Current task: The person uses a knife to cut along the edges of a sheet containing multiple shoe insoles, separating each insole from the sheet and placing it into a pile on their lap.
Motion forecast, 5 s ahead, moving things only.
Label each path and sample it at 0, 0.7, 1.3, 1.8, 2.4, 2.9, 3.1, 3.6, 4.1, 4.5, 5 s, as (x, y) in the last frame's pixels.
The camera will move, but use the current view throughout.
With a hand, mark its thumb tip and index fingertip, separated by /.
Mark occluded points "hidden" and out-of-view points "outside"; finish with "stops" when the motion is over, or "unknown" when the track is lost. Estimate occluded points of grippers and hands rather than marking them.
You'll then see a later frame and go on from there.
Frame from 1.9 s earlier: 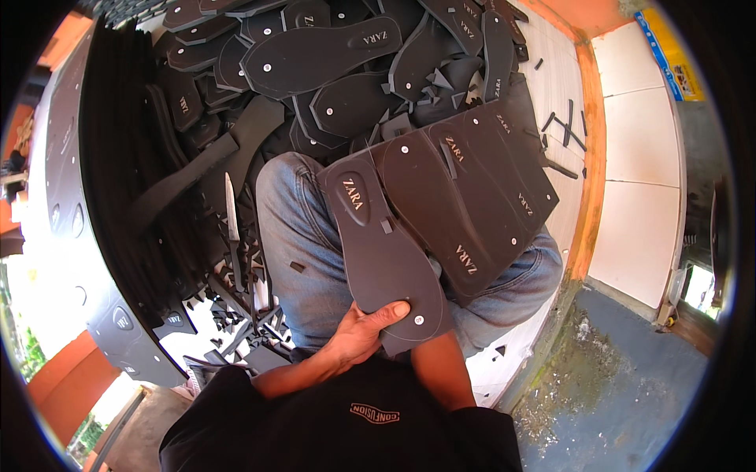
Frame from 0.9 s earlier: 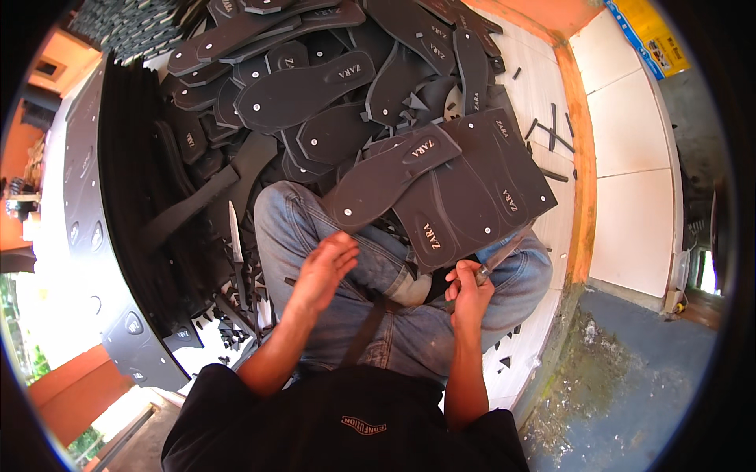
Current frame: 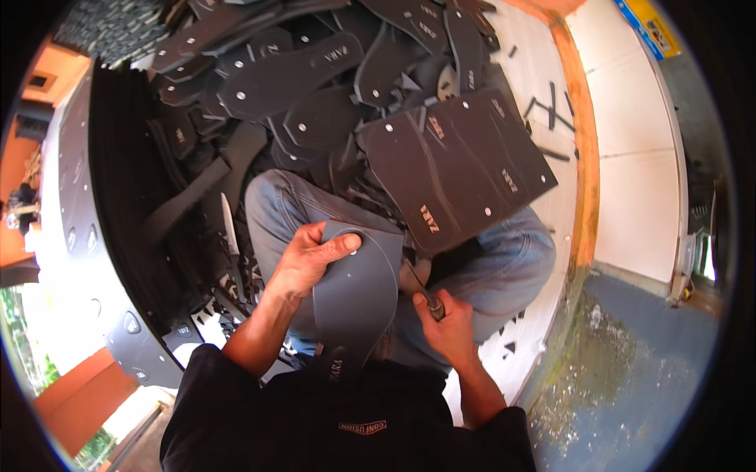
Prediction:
knife with dark handle: (425, 293) (447, 206) (489, 268) (444, 281) (424, 307) (424, 291) (423, 254) (522, 221) (461, 261) (453, 254) (461, 296)
black ZARA insole: (354, 297) (373, 305) (390, 220) (377, 237) (354, 280) (363, 309) (372, 318) (383, 191) (383, 191) (378, 196) (375, 235)
left hand: (355, 236)/(361, 233) (389, 257)/(394, 263) (421, 245)/(427, 256) (401, 273)/(402, 277) (324, 199)/(336, 205) (369, 238)/(383, 244) (388, 252)/(399, 255) (422, 241)/(424, 247) (431, 190)/(435, 211) (427, 206)/(426, 218) (412, 267)/(413, 270)
right hand: (418, 299)/(433, 308) (413, 238)/(418, 250) (459, 272)/(461, 295) (441, 291)/(447, 302) (400, 328)/(409, 334) (413, 294)/(424, 302) (414, 259)/(423, 263) (472, 227)/(473, 248) (451, 266)/(459, 285) (443, 254)/(448, 267) (449, 299)/(455, 313)

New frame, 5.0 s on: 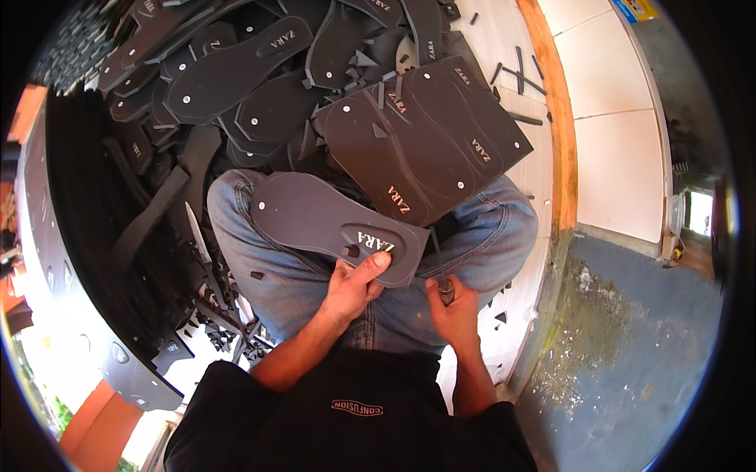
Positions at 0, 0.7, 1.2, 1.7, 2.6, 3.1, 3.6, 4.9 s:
knife with dark handle: (442, 275) (445, 236) (466, 254) (421, 310) (403, 290) hidden hidden (401, 281)
black foam sheet of ZARA insoles: (425, 139) (425, 139) (425, 139) (402, 187) (368, 190) (367, 186) (359, 187) (421, 151)
black ZARA insole: (339, 227) (328, 212) outside hidden hidden hidden hidden hidden
left hand: (384, 255)/(386, 256) (390, 263)/(388, 227) (376, 191)/(372, 201) (351, 239)/(362, 252) (343, 248)/(352, 270) (351, 244)/(362, 270) (343, 246)/(357, 277) (328, 235)/(329, 240)
right hand: (430, 280)/(438, 293) (426, 257)/(432, 269) (443, 268)/(448, 284) (410, 322)/(423, 332) (399, 296)/(407, 299) (362, 265)/(365, 246) (354, 218)/(364, 207) (394, 286)/(411, 298)

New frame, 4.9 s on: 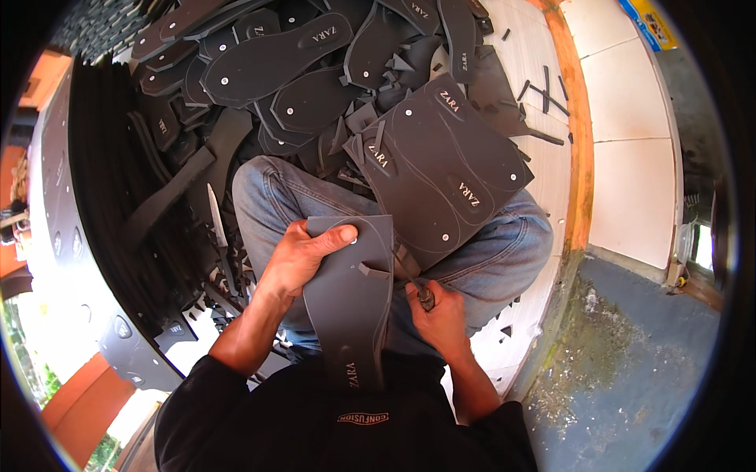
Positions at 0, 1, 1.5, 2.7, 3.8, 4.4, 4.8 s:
knife with dark handle: (417, 283) (491, 244) (443, 272) (417, 271) (448, 280) (447, 246) (475, 255)
black ZARA insole: (352, 301) (392, 198) (373, 216) (361, 306) (370, 207) (337, 179) outside
left hand: (357, 228)/(354, 235) (424, 229)/(426, 230) (405, 249)/(405, 250) (373, 228)/(371, 232) (409, 239)/(409, 233) (382, 270)/(380, 246) (300, 136)/(312, 131)
right hand: (411, 287)/(425, 301) (454, 247)/(454, 269) (438, 279)/(443, 292) (407, 274)/(420, 283) (440, 290)/(447, 301) (430, 260)/(434, 271) (450, 261)/(452, 277)

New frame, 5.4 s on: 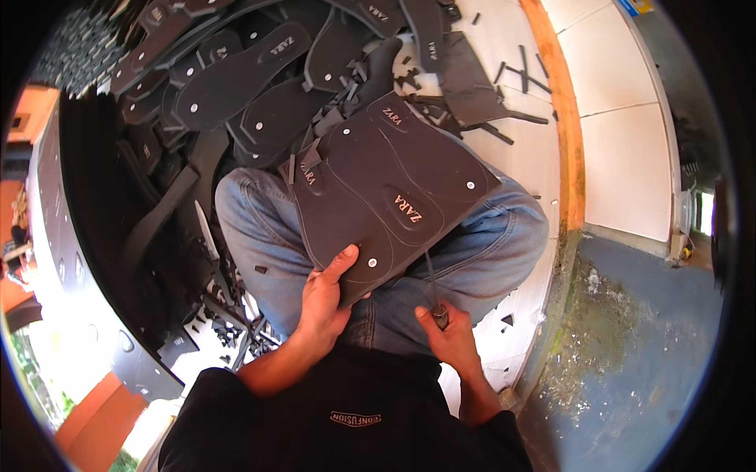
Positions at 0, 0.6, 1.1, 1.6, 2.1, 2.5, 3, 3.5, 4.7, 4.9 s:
knife with dark handle: (435, 295) (424, 311) (410, 295) (398, 278) hidden hidden hidden hidden (424, 268) (404, 301)
black foam sheet of ZARA insoles: (384, 195) (368, 203) (356, 201) (355, 203) (351, 202) (352, 203) (359, 196) (364, 191) (354, 162) (354, 162)
black ZARA insole: hidden hidden hidden hidden hidden hidden hidden hidden (310, 279) (322, 307)
left hand: (352, 247)/(357, 248) (344, 261)/(347, 260) (339, 267)/(343, 261) (336, 267)/(340, 262) (335, 267)/(341, 263) (337, 266)/(343, 261) (349, 258)/(357, 257) (355, 259)/(365, 260) (273, 210)/(287, 205) (293, 242)/(307, 233)
right hand: (419, 311)/(431, 322) (413, 314)/(423, 325) (405, 301)/(411, 305) (391, 283)/(393, 278) (373, 263)/(373, 240) (364, 244)/(366, 221) (338, 218)/(345, 201) (322, 202)/(330, 189) (406, 279)/(421, 289) (390, 302)/(411, 313)

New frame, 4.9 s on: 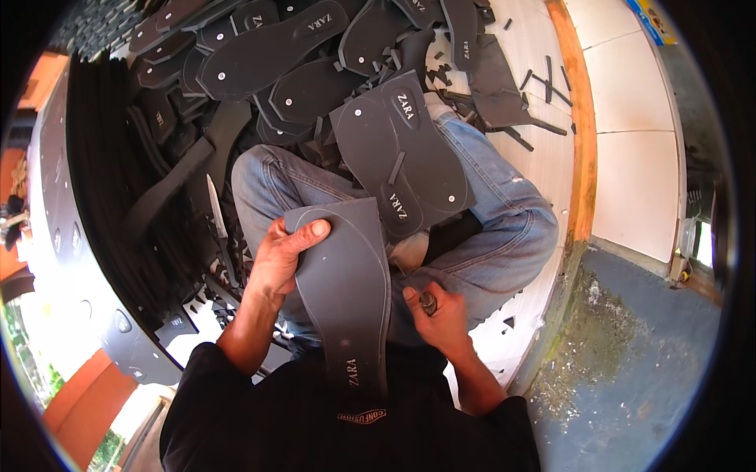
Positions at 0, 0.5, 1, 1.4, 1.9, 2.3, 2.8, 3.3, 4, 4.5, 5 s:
knife with dark handle: (421, 295) (421, 280) (441, 280) (411, 221) (518, 151) (502, 204) (458, 225) (476, 210) (465, 212) (426, 268) (415, 236)
black ZARA insole: (346, 295) (364, 301) (378, 301) (380, 297) (396, 249) (387, 172) (383, 166) (378, 216) (372, 237) (340, 286) (358, 300)
left hand: (323, 225)/(335, 217) (362, 241)/(363, 233) (381, 254)/(382, 241) (389, 252)/(391, 239) (391, 205)/(399, 217) (406, 184)/(424, 208) (403, 174)/(416, 189) (391, 250)/(397, 253) (387, 280)/(388, 269) (345, 207)/(356, 213) (385, 237)/(392, 236)
right hand: (407, 295)/(426, 307) (408, 275)/(420, 284) (428, 282)/(436, 283) (404, 235)/(414, 229) (459, 170)/(457, 179) (461, 203)/(462, 223) (449, 228)/(455, 245) (458, 219)/(465, 235) (434, 247)/(430, 253) (408, 275)/(422, 287) (402, 236)/(413, 243)

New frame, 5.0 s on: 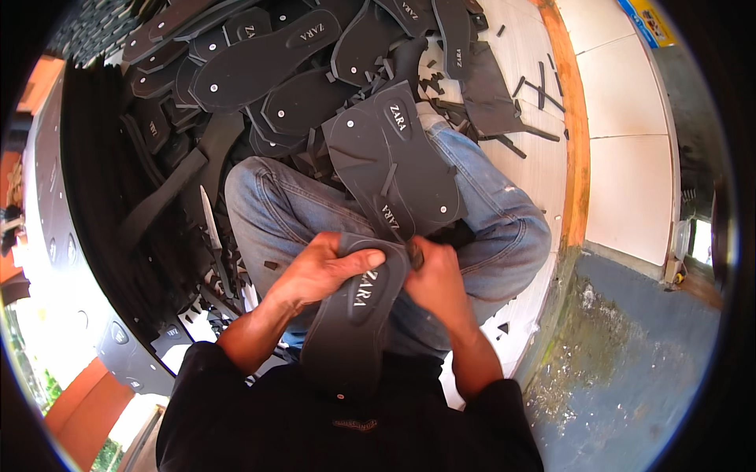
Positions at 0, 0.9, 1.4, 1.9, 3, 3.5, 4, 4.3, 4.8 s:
knife with dark handle: (411, 248) (465, 264) (461, 266) (432, 264) (412, 290) (414, 289) (384, 236) (393, 249) (390, 252)
black ZARA insole: (354, 313) (370, 192) (378, 205) (359, 235) (342, 245) (341, 242) stops
left hand: (382, 250)/(388, 249) (412, 194)/(422, 208) (419, 219)/(421, 226) (392, 263)/(395, 266) (363, 283)/(372, 276) (359, 285)/(372, 280) (365, 280)/(374, 274) (346, 247)/(359, 246) (352, 246)/(356, 243)
right hand: (398, 248)/(409, 255) (446, 262)/(452, 282) (448, 267)/(456, 286) (429, 268)/(440, 279) (409, 298)/(415, 293) (417, 301)/(420, 291) (375, 250)/(390, 245) (387, 261)/(399, 258) (384, 262)/(393, 256)

